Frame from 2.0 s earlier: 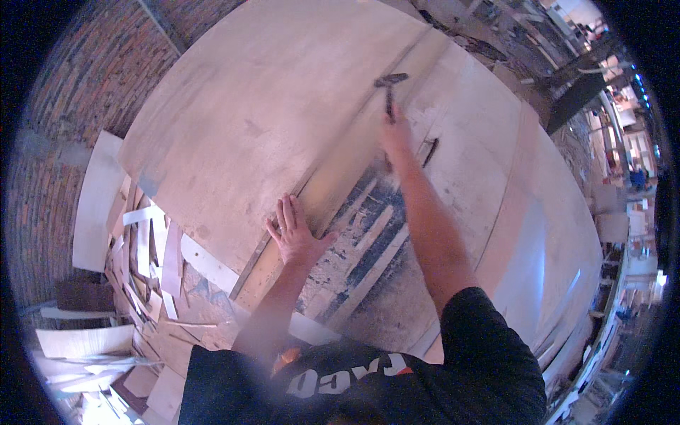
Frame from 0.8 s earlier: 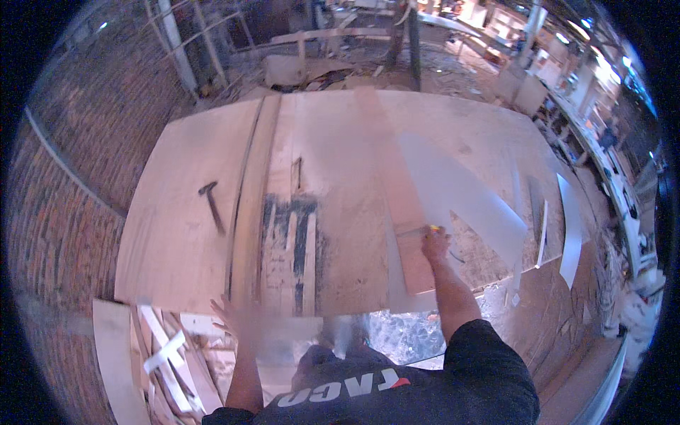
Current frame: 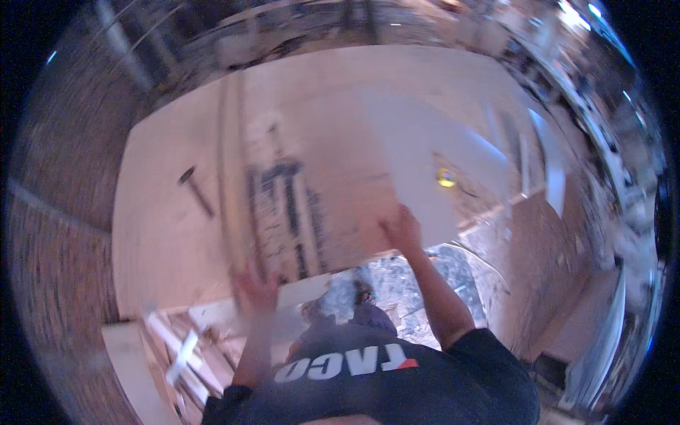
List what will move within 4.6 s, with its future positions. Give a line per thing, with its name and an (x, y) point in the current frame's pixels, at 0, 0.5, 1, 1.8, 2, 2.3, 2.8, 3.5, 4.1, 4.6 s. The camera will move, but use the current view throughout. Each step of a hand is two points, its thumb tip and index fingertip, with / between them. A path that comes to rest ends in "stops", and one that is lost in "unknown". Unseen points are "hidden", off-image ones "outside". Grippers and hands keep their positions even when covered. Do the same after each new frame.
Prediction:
reddish-brown plywood strip: (353, 165) (278, 194) (267, 182) stops
black power cord with plug: hidden hidden hidden hidden hidden hidden hidden (442, 304) (427, 292) (430, 281)
left hand: (272, 274)/(246, 259) (289, 302)/(261, 264) (289, 315)/(278, 282) (313, 300)/(299, 276) (342, 287)/(332, 270) (373, 285)/(363, 280) (378, 277)/(368, 278) (373, 256)/(376, 262) (372, 243)/(363, 238) (372, 243)/(363, 236)
right hand: (381, 220)/(398, 205) (292, 266)/(311, 242) (293, 288)/(313, 265) (373, 287)/(377, 284) (420, 285)/(421, 287) (409, 270)/(411, 272) (394, 274)/(397, 277) (491, 322)/(488, 324) (452, 260)/(449, 263) (447, 248)/(443, 253)

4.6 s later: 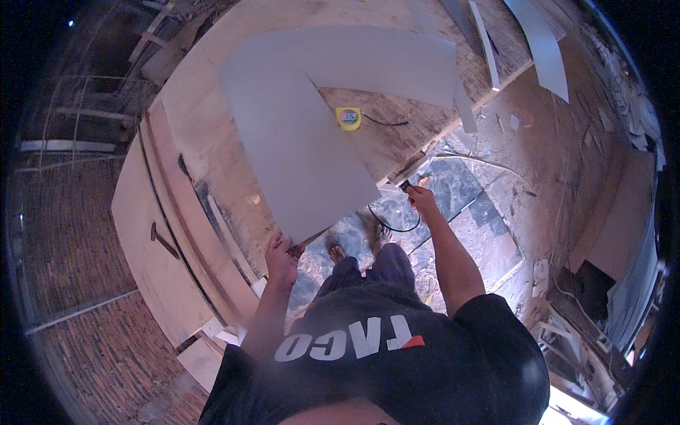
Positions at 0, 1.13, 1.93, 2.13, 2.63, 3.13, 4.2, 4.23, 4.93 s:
gray laminate sheet: (295, 149) (290, 145) (275, 191) (271, 222) (247, 309) (242, 346) (256, 286) (261, 287) (267, 291)
black power cord with plug: (399, 229) (400, 226) (414, 211) stops
left hand: (286, 237)/(282, 228) (284, 236)/(280, 226) (289, 289)/(286, 278) (290, 314)/(283, 299) (278, 372)/(269, 360) outside/(222, 423) (313, 365)/(311, 360) (314, 364)/(313, 360) (295, 352)/(298, 344)
right hand: (405, 188)/(405, 193) (406, 184)/(412, 181) (361, 249)/(363, 236) (359, 275)/(361, 263) (339, 284)/(335, 267) (275, 321)/(266, 316) (295, 284)/(293, 278) (298, 281)/(296, 276) (340, 316)/(335, 295)

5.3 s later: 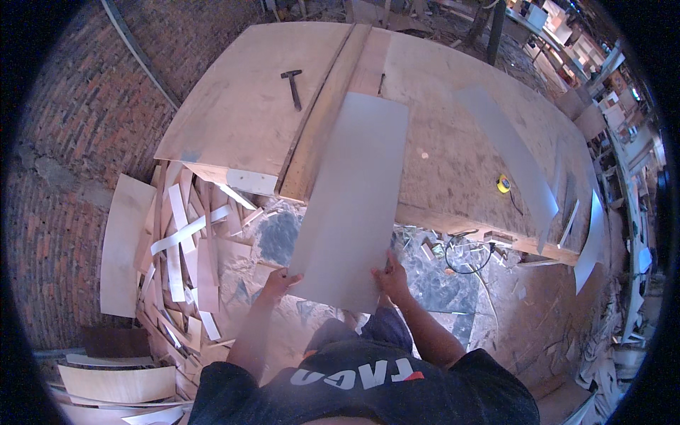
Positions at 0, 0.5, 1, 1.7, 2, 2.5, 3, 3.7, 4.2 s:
gray laminate sheet: (356, 197) (360, 176) (367, 150) (371, 131) (371, 130) (375, 110) (379, 84) (382, 67) (383, 63)
left hand: (301, 275)/(301, 272) (305, 252)/(299, 249) (322, 243)/(315, 212) (321, 206)/(327, 195) (322, 208)/(327, 197) (325, 175)/(329, 168) (335, 133)/(336, 132) (346, 99)/(344, 102) (351, 94)/(348, 94)
right hand: (375, 273)/(389, 253) (379, 239)/(395, 221) (376, 208)/(388, 197) (387, 187)/(397, 174) (388, 225)/(396, 200) (392, 193)/(399, 175) (396, 152)/(399, 138) (400, 117)/(402, 108) (401, 109)/(403, 100)

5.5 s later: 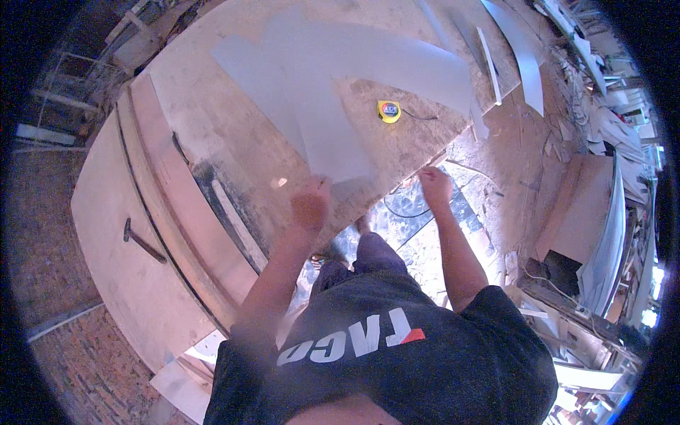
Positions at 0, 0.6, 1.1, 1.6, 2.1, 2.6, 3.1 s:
gray laminate sheet: (271, 101) (272, 102) (273, 97) (263, 104) (292, 117) (294, 123) (294, 117)
narrow gray laminate strip: (319, 112) (315, 113) (317, 106) (306, 103) (301, 117) (302, 123) (303, 117)
black power cord with plug: (407, 216) (420, 208) (417, 213) hidden hidden hidden hidden
left hand: (323, 193)/(327, 181) (324, 212)/(322, 194) (332, 205)/(319, 186) (339, 213)/(331, 204) (344, 208)/(328, 192) stops
right hand: (421, 175)/(426, 172) (416, 187)/(422, 184) (435, 208)/(443, 202) (329, 182)/(353, 141) (340, 166)/(349, 133) stops

